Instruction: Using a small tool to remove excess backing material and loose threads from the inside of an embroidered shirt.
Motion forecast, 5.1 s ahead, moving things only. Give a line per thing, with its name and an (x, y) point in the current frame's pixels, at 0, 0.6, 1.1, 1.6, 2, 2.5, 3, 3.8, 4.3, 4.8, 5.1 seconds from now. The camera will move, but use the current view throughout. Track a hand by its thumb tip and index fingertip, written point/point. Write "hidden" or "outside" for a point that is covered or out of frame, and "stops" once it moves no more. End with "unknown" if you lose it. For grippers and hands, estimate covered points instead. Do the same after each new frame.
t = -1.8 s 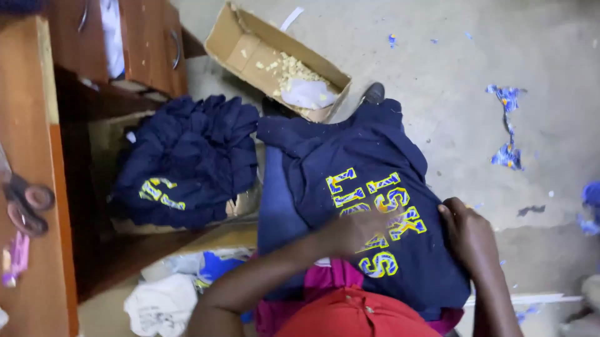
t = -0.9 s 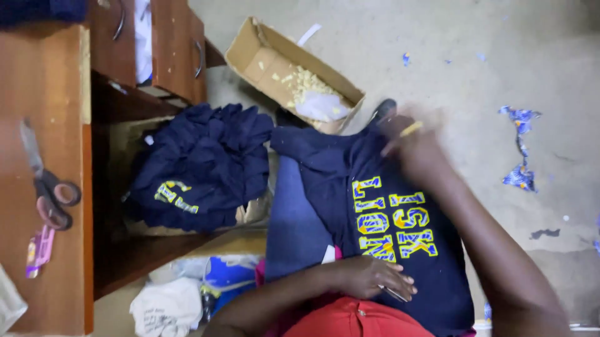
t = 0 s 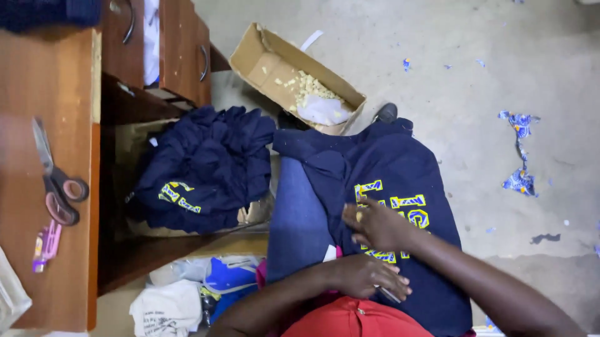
small metal thread snips: (389, 294) (389, 303) (364, 253) (343, 210) (349, 213) (355, 210) (374, 214) (378, 215) (364, 232) stops
left hand: (376, 282)/(406, 296) (383, 293)/(405, 299) (375, 237)/(395, 230) (350, 215)/(348, 201) (357, 218)/(357, 202) (360, 217)/(359, 200) (369, 222)/(372, 213) (368, 222)/(377, 214) (356, 237)/(361, 227) stops
right hand: (355, 233)/(344, 213) (366, 219)/(353, 208) (408, 279)/(405, 292) (439, 219)/(435, 221) (418, 215)/(404, 214) (401, 226)/(412, 221) (395, 215)/(391, 204) (394, 212)/(390, 205) (414, 219)/(406, 217) (402, 212)/(392, 210) (403, 214)/(393, 211)

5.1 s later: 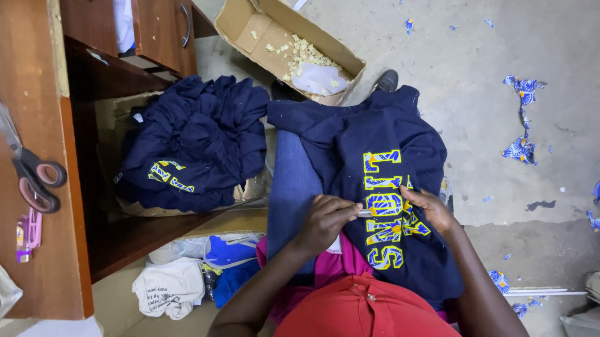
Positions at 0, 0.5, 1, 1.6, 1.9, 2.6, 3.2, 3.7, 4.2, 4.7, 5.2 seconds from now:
left hand: (356, 215)/(361, 209) (356, 215)/(361, 209) (356, 218)/(361, 213) (360, 229)/(358, 213) (363, 226)/(360, 208) (356, 219)/(356, 207) stops
right hand: (405, 190)/(395, 187) (408, 188)/(398, 185) (404, 191)/(394, 187) (405, 226)/(406, 198) (405, 221)/(405, 196) (418, 197)/(404, 195) (417, 197)/(403, 196) (417, 197)/(404, 195) (415, 199)/(402, 196) (410, 196)/(395, 192) (409, 197)/(394, 195)

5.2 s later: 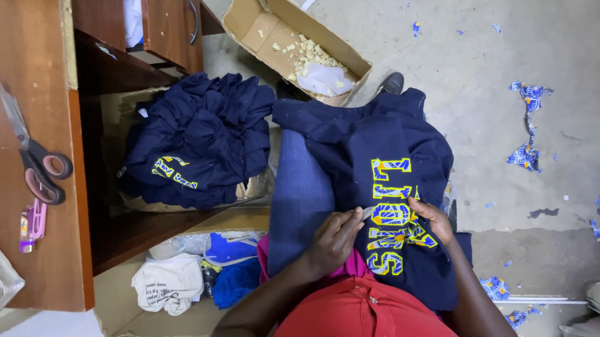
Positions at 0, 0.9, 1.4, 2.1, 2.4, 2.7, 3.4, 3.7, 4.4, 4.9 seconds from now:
navy shirt with ISK LIONS lettering: (393, 193) (391, 196) (390, 196) (391, 198) (391, 198) (390, 200) (391, 202) stops
small metal thread snips: (367, 213) (366, 213) (365, 213) (362, 199) (364, 200) (365, 201) (367, 197) stops
left hand: (361, 223)/(363, 208) (359, 226)/(359, 212) (358, 226)/(360, 211) (358, 211)/(359, 196) (360, 210)/(362, 195) (360, 210)/(364, 197) (355, 201)/(361, 187) stops
right hand: (413, 199)/(398, 197) (405, 226)/(405, 202) (408, 225)/(406, 205) (411, 210)/(397, 197) (412, 210)/(396, 199) (413, 214)/(398, 200) (410, 222)/(392, 202) (414, 218)/(396, 202) (414, 222)/(398, 206) (410, 224)/(393, 204)

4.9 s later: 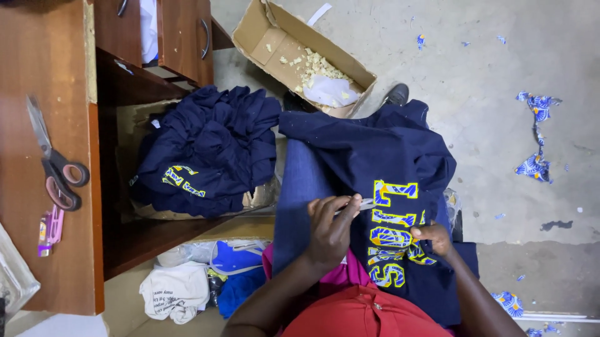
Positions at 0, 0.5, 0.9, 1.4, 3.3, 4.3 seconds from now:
navy shirt with ISK LIONS lettering: (396, 214) (394, 213) (395, 210) (394, 211) (385, 200) (387, 206)
small metal thread snips: (366, 204) (366, 204) (367, 212) (368, 208) hidden (347, 189)
left hand: (354, 209)/(360, 198) (352, 208)/(359, 197) (355, 213)/(361, 204) (356, 210)/(362, 201) (305, 150)/(300, 121) (361, 190)/(366, 172)
right hand: (415, 232)/(398, 213) (416, 230)/(400, 214) (418, 228)/(403, 210) (412, 228)/(398, 210) (425, 210)/(412, 205) (428, 234)/(410, 227)

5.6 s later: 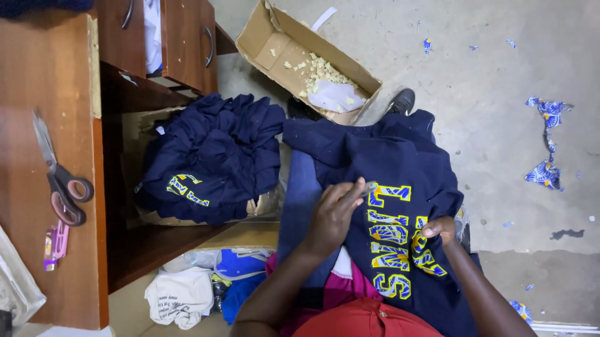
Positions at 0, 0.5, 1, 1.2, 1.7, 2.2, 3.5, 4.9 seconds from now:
navy shirt with ISK LIONS lettering: (394, 217) (394, 218) (394, 217) (394, 217) (394, 214) (394, 211) (387, 207) (399, 201)
small metal thread snips: (367, 190) (367, 191) (366, 190) (367, 190) (365, 201) (368, 203) (366, 205) (417, 244)
left hand: (359, 199)/(363, 178) (360, 198)/(364, 181) (356, 197)/(362, 180) (357, 198)/(366, 183) (360, 210)/(365, 193) (360, 210)/(368, 196) (358, 216)/(361, 202) (412, 211)/(431, 196)
right hand: (433, 248)/(412, 231) (431, 251)/(408, 233) (435, 250)/(413, 235) (432, 248)/(408, 233) (434, 239)/(415, 225) (431, 237)/(412, 221) (412, 197)/(404, 201) (457, 177)/(453, 181)

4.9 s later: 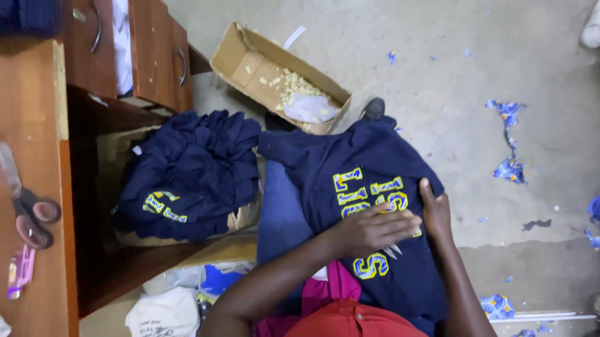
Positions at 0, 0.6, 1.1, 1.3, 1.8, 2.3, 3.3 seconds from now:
navy shirt with ISK LIONS lettering: (370, 208) (377, 209) (376, 213) (368, 214) (372, 222) stops
small metal thread snips: (389, 248) (398, 226) (371, 201) (375, 226) (374, 255) (376, 257) (380, 252)
left hand: (382, 216)/(397, 200) (400, 222)/(414, 221) (376, 215)/(365, 184) (376, 239)/(372, 209) (373, 265)/(368, 246) stops
right hand: (420, 180)/(418, 185) (425, 173)/(418, 181) (413, 202)/(419, 194) (402, 214)/(402, 194) (397, 250)/(399, 237) (402, 255)/(403, 242) (399, 248)/(407, 224)

